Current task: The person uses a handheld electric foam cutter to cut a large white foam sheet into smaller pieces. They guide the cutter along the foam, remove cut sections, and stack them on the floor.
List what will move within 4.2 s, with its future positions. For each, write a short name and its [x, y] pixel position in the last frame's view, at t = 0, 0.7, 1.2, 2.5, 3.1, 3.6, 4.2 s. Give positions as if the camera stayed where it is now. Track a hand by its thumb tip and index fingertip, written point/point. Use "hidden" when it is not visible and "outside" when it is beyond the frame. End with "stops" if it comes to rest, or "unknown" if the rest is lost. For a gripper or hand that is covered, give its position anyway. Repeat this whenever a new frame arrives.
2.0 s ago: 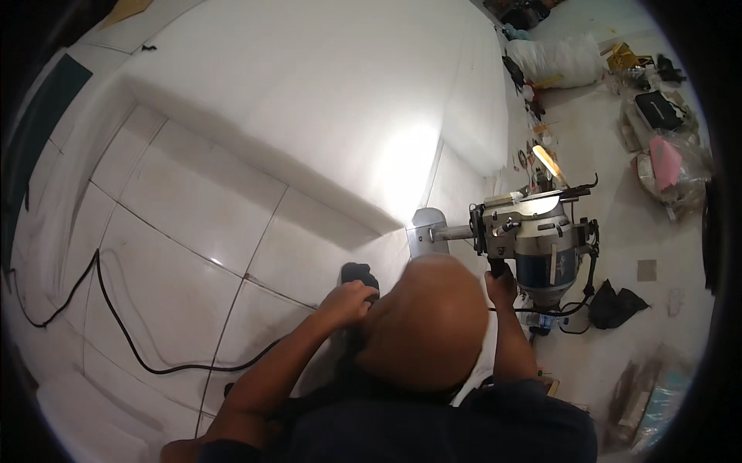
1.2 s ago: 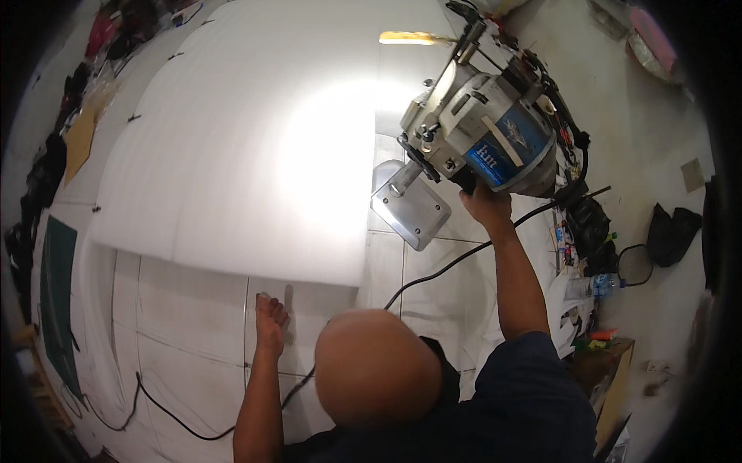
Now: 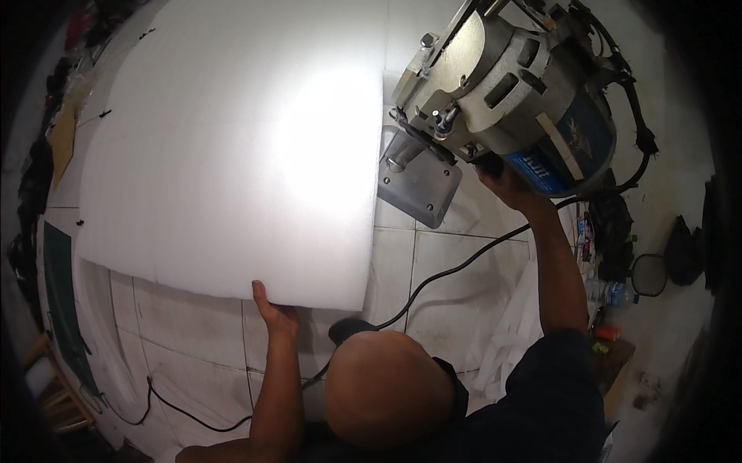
electric foam cutter with blue label: [516, 106] [521, 94] [551, 138] [602, 227] [640, 256] [658, 257] [667, 224]
rectangular block of layered white foam: [284, 197] [285, 202] [300, 195] [360, 116] stops
left hand: [251, 281]/[266, 265] [264, 286]/[277, 268] [281, 280]/[277, 271] [402, 158]/[373, 106] [425, 151]/[397, 95] [432, 133]/[395, 78] [470, 163]/[466, 113]
right hand: [479, 170]/[487, 145] [486, 162]/[490, 141] [498, 213]/[504, 183] [507, 289]/[525, 288] [518, 320]/[564, 293] [533, 321]/[567, 294] [539, 304]/[568, 278]

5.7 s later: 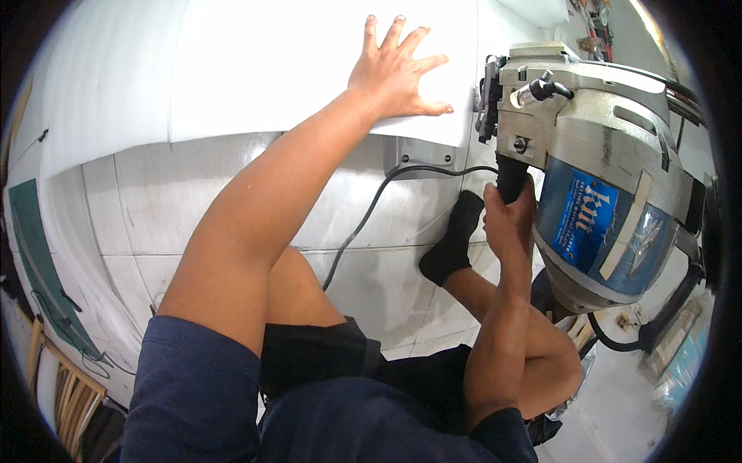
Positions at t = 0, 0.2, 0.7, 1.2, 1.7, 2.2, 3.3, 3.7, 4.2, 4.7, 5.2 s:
electric foam cutter with blue label: [597, 179] [598, 168] [595, 130] [590, 127] [581, 120] [588, 102] [603, 88] [608, 80] [607, 70] [601, 54] [564, 43]
right hand: [490, 187]/[508, 178] [491, 177]/[510, 171] [495, 151]/[514, 147] [497, 151]/[513, 147] [495, 140]/[508, 136] [497, 124]/[506, 126] [508, 106]/[512, 108] [511, 98]/[515, 101] [511, 88]/[515, 92] [507, 76]/[509, 83] [496, 90]/[519, 76]

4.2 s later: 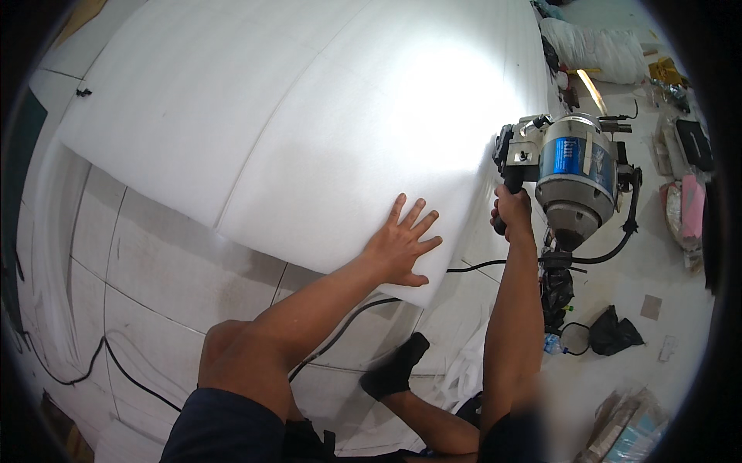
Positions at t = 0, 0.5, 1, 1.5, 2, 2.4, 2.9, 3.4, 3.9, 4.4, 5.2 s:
electric foam cutter with blue label: [568, 162] [563, 152] [537, 154] [527, 148] [504, 131] [525, 147] [537, 148] [547, 151] [547, 144] stops
rectangular block of layered white foam: [365, 162] [365, 162] [365, 162] [365, 162] [365, 162] [280, 180] [289, 183] [291, 183] [289, 175] [297, 181] [308, 186]
left hand: [426, 279]/[437, 239] [415, 295]/[428, 253] [378, 274]/[393, 231] [383, 272]/[393, 234] [309, 242]/[288, 222] [286, 289]/[277, 279] [295, 274]/[294, 260] [304, 274]/[303, 255] [308, 275]/[306, 256] [315, 280]/[296, 261] [328, 278]/[302, 261]
right hand: [498, 189]/[500, 194] [495, 181]/[494, 189] [484, 194]/[501, 185] [492, 200]/[505, 180] [491, 183]/[494, 172] [493, 204]/[501, 185] [505, 199]/[508, 182] [505, 197]/[510, 180] [503, 191]/[509, 173] [504, 187]/[508, 167] [501, 182]/[506, 167]

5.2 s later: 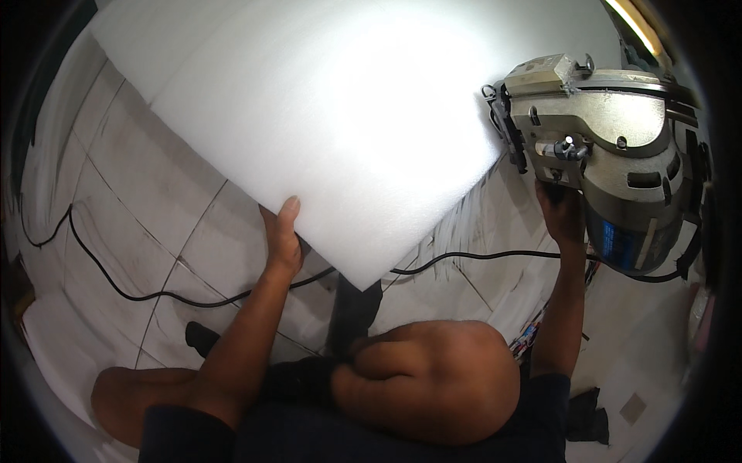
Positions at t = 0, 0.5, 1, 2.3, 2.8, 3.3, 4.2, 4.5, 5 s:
electric foam cutter with blue label: [609, 156] [607, 153] [608, 145] [633, 142] [638, 137] [648, 135] [653, 72] [635, 61] [615, 59]
rectangular block of layered white foam: [336, 127] [339, 136] [345, 138] [384, 159] [393, 170] [398, 182] [414, 211] [408, 221] [292, 359]
left hand: [293, 203]/[283, 182] [304, 209]/[286, 182] [316, 219]/[294, 187] [343, 251]/[317, 213] [349, 266]/[322, 225] [357, 280]/[327, 236] [360, 299]/[339, 248] [359, 321]/[327, 268] [267, 437]/[180, 379]
right hand: [540, 185]/[551, 172] [536, 182]/[551, 172] [535, 180]/[551, 171] [543, 182]/[560, 171] [548, 174]/[569, 161] [561, 169]/[581, 159] [574, 158]/[598, 147] [567, 138]/[593, 131] [569, 130]/[589, 120]

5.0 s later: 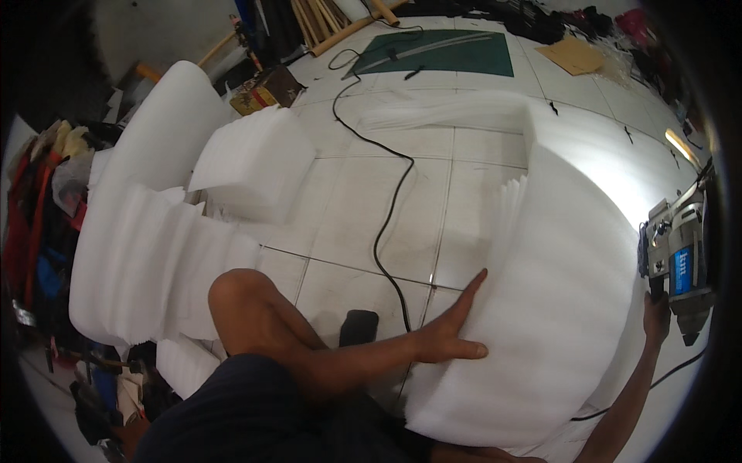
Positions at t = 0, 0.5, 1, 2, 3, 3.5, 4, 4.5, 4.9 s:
electric foam cutter with blue label: [678, 255] [679, 256] [676, 253] [649, 126] stops
rectangular block of layered white foam: [539, 318] [458, 226] [252, 71] [205, 129] [238, 54] outside [219, 90] [209, 93] [209, 93]
left hand: [498, 352]/[491, 271] [354, 195]/[358, 176] [144, 98]/[162, 86] [166, 139]/[178, 141] [186, 63]/[167, 99] [180, 12]/[138, 48] [178, 108]/[178, 144] [245, 248]/[234, 244] [297, 362]/[286, 365]
right hand: [652, 290]/[662, 290] [645, 287]/[652, 289] [637, 287]/[645, 286] [544, 203]/[550, 188] [289, 6]/[291, 24] outside [254, 41]/[290, 57] [491, 223]/[490, 221] [577, 359]/[579, 370]

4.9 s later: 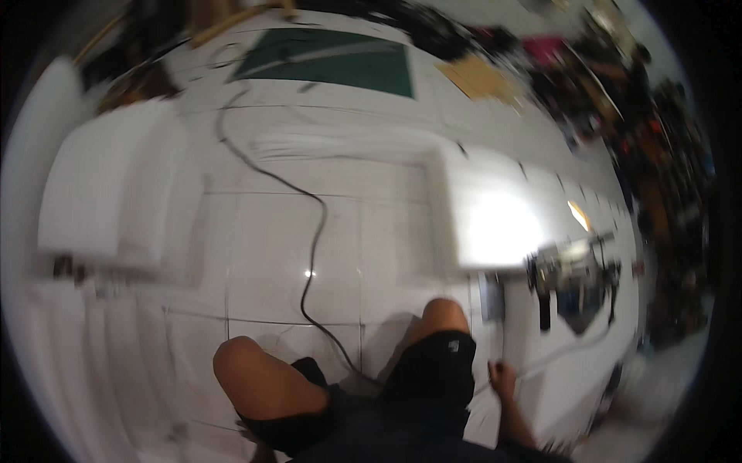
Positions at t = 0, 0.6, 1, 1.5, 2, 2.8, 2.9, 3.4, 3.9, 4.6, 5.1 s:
electric foam cutter with blue label: [570, 278] [562, 286] [555, 295] [564, 311] [550, 326] [505, 328] [497, 318] [458, 302] [415, 269] [439, 182] [430, 174]
black power cord: [306, 307] [306, 307] [306, 307] [306, 307] [306, 307] [306, 307] [306, 307] [306, 307] [306, 307] [308, 246] [327, 134]
left hand: [265, 403]/[257, 407] [258, 197]/[254, 198] [399, 118]/[402, 112] [354, 113]/[353, 110] [483, 139]/[484, 140] [440, 89]/[448, 103] [447, 84]/[451, 98] [426, 103]/[423, 108] [360, 108]/[358, 114] [291, 207]/[292, 220] [372, 122]/[366, 129]
right hand: [491, 362]/[496, 368] [534, 332]/[544, 328] [520, 319]/[536, 310] [521, 328]/[532, 322] [485, 355]/[502, 356] [442, 313]/[454, 330] [440, 304]/[450, 322] [410, 290]/[414, 310] [370, 267]/[367, 284] [406, 230]/[395, 251] [377, 198]/[364, 221]

